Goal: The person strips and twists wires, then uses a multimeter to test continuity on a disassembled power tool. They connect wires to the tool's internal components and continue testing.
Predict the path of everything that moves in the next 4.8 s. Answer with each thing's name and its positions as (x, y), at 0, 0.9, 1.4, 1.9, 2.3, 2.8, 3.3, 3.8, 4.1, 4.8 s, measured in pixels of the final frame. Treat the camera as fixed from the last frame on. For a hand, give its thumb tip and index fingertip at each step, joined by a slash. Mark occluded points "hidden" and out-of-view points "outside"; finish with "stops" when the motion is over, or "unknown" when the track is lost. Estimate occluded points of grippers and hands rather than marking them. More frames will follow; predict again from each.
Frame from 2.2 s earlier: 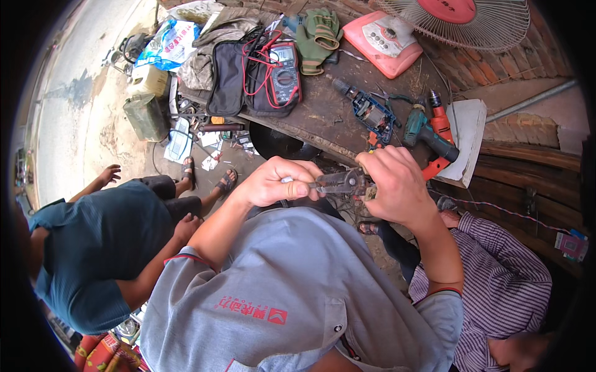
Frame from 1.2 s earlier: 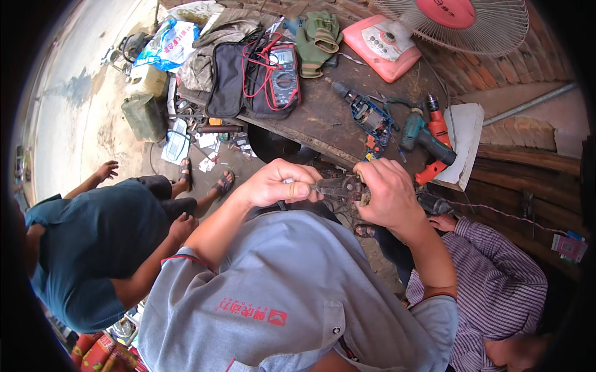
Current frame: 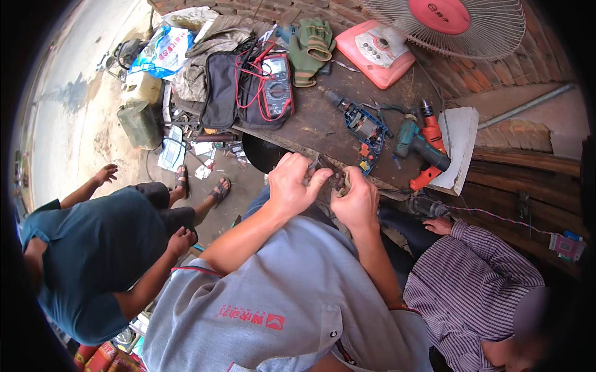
wire stripper pliers: (338, 179) (366, 228) (353, 224) (415, 240) (387, 247) (374, 219) (341, 198) (354, 196) (356, 208) (354, 202)
power cord with yellow plug: (315, 166) (338, 176) (357, 177) (417, 134) (360, 72) (357, 93) (344, 86) stops
short cable piece with red and blue wires: hidden hidden (379, 207) (433, 225) (417, 213) (399, 165) (331, 139) (314, 158) (317, 159) (300, 157)
left hand: (331, 174)/(309, 170) (337, 183)/(331, 190) (359, 162)/(366, 168) (414, 134)/(419, 133) (359, 67)/(358, 65) (349, 99)/(342, 91) (324, 153)/(334, 151) (319, 174)/(325, 170) (320, 177)/(327, 174) (302, 183)/(311, 169)
right hand: (338, 185)/(344, 175) (363, 236)/(368, 224) (353, 219)/(355, 215) (408, 229)/(412, 228) (380, 237)/(386, 235) (366, 217)/(374, 211) (333, 205)/(338, 194) (346, 206)/(349, 182) (359, 217)/(351, 199) (339, 211)/(346, 201)

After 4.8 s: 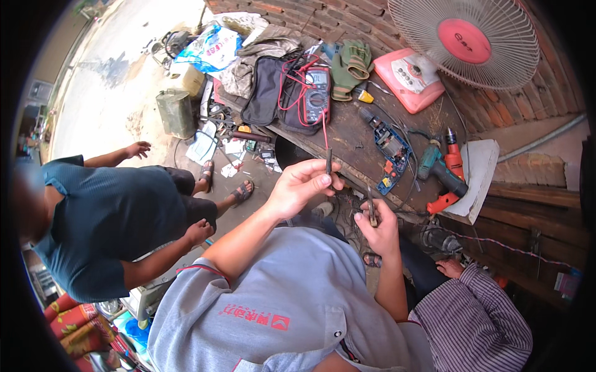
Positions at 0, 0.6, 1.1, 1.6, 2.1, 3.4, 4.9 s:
wire stripper pliers: (372, 210) (362, 200) (366, 199) (364, 197) (361, 198) (354, 186) (356, 178)
short cable piece with red and blue wires: (329, 156) (342, 158) (348, 156) (353, 158) (356, 160) (349, 152) (338, 149)
left hand: (327, 179)/(337, 169) (330, 182)/(334, 176) (337, 180)/(339, 176) (337, 177)/(341, 176) (334, 170)/(341, 179) (335, 166)/(333, 164) (354, 167)/(335, 173)
right hand: (356, 217)/(364, 209) (349, 208)/(362, 190) (353, 207)/(367, 190) (355, 209)/(363, 191) (352, 208)/(357, 188) (344, 198)/(352, 182) (350, 188)/(358, 176)

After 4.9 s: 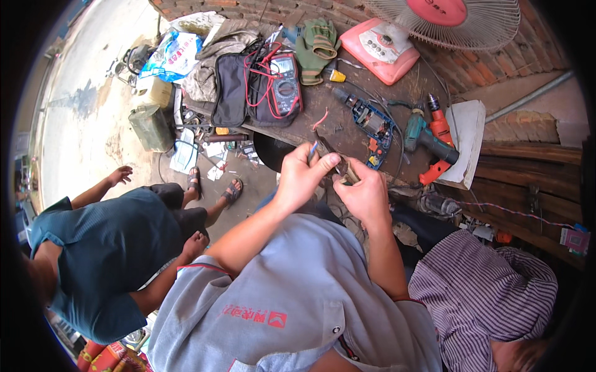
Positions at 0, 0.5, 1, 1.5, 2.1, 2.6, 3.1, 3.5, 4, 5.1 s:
wire stripper pliers: (341, 166) (328, 137) (317, 116) (317, 116) (317, 116) (317, 116) (317, 116) (317, 116) (317, 116) (344, 168)
short cable piece with red and blue wires: (317, 139) (294, 141) (314, 167) (318, 188) (337, 238) (327, 221) (253, 137) (280, 139) (297, 144) (309, 149)
left hand: (336, 156)/(318, 164) (288, 157)/(291, 160) (297, 178)/(299, 176) (312, 195)/(313, 199) (320, 248)/(323, 239) (315, 231)/(317, 225) (248, 154)/(257, 159) (276, 156)/(281, 149) (284, 151)/(283, 154) (285, 150)/(285, 151)
right hand: (336, 177)/(343, 163) (321, 150)/(341, 131) (328, 152)/(321, 127) (317, 195)/(318, 187) (344, 244)/(357, 240) (340, 214)/(346, 237) (520, 192)/(505, 195) (280, 115)/(289, 96) (313, 129)/(307, 135) (340, 191)/(333, 172)

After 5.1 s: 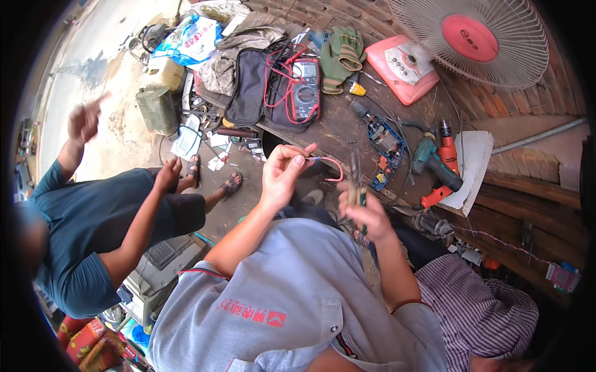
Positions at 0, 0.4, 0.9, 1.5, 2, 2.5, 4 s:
wire stripper pliers: (356, 184) (337, 203) (339, 198) (383, 192) (378, 190) (385, 195) (399, 190)
short cable piece with red and blue wires: (324, 161) (346, 173) (348, 164) (342, 184) (337, 194) (348, 201) (360, 189)
left hand: (300, 158)/(300, 159) (325, 169)/(322, 169) (325, 178)/(324, 179) (321, 182)/(322, 184) (322, 187)/(323, 189) (331, 207)/(336, 190) (351, 195)/(355, 193)
right hand: (348, 206)/(342, 186) (327, 218)/(320, 207) (329, 205)/(324, 204) (366, 211)/(362, 205) (352, 195)/(359, 183) (368, 195)/(368, 187) (368, 188)/(382, 179)

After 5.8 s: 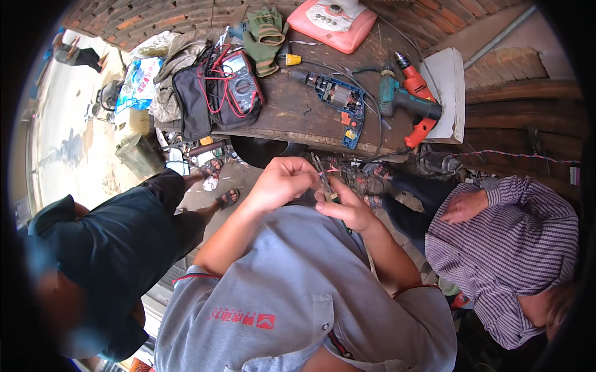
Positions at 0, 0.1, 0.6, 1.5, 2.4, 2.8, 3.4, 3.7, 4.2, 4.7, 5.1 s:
wire stripper pliers: (327, 186) (331, 186) (347, 189) (337, 183) (361, 199) (365, 197) (353, 191) (343, 188) (325, 184) (328, 183) (350, 177)
short cable piece with red and blue wires: (321, 173) (324, 173) (303, 156) (303, 172) (284, 157) (291, 153) (288, 166) (293, 165) (297, 169) (299, 172) (306, 158)
left hand: (312, 178)/(317, 181) (315, 179)/(319, 182) (306, 166)/(305, 163) (300, 179)/(301, 172) (293, 170)/(295, 165) (296, 167)/(299, 162) (296, 177)/(297, 170) (299, 173)/(299, 169) (300, 180)/(301, 181) (299, 184)/(301, 178) (300, 174)/(310, 168)
right hand: (319, 209)/(311, 184) (319, 209)/(314, 183) (334, 209)/(334, 177) (337, 201)/(341, 164) (347, 210)/(355, 187) (362, 214)/(373, 189) (354, 202)/(358, 174) (339, 202)/(345, 168) (332, 201)/(334, 161) (335, 203)/(335, 163) (334, 199)/(341, 166)

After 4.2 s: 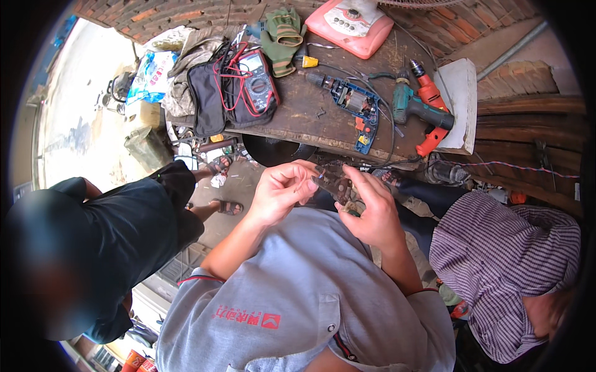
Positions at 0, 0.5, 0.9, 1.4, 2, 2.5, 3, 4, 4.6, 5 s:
wire stripper pliers: (343, 190) (344, 190) (363, 184) (400, 129) (389, 132) (405, 82) stops
short cable piece with red and blue wires: (311, 172) (312, 175) (320, 162) (314, 171) (300, 161) (338, 155) (353, 156) (344, 162) (303, 219) (288, 220)
left hand: (313, 183)/(314, 184) (312, 187)/(315, 181) (314, 177)/(323, 172) (318, 185)/(321, 179) (309, 184)/(311, 181) (336, 168)/(342, 170) (358, 150)/(359, 148) (340, 174)/(343, 171) (293, 211)/(297, 208) (271, 202)/(277, 199)
right hand: (344, 205)/(348, 166) (346, 207)/(349, 168) (345, 203)/(353, 171) (398, 134)/(408, 118) (393, 145)/(399, 133) (409, 111)/(413, 106) (353, 169)/(348, 167) (351, 186)/(349, 181) (311, 225)/(314, 223) (294, 230)/(297, 228)

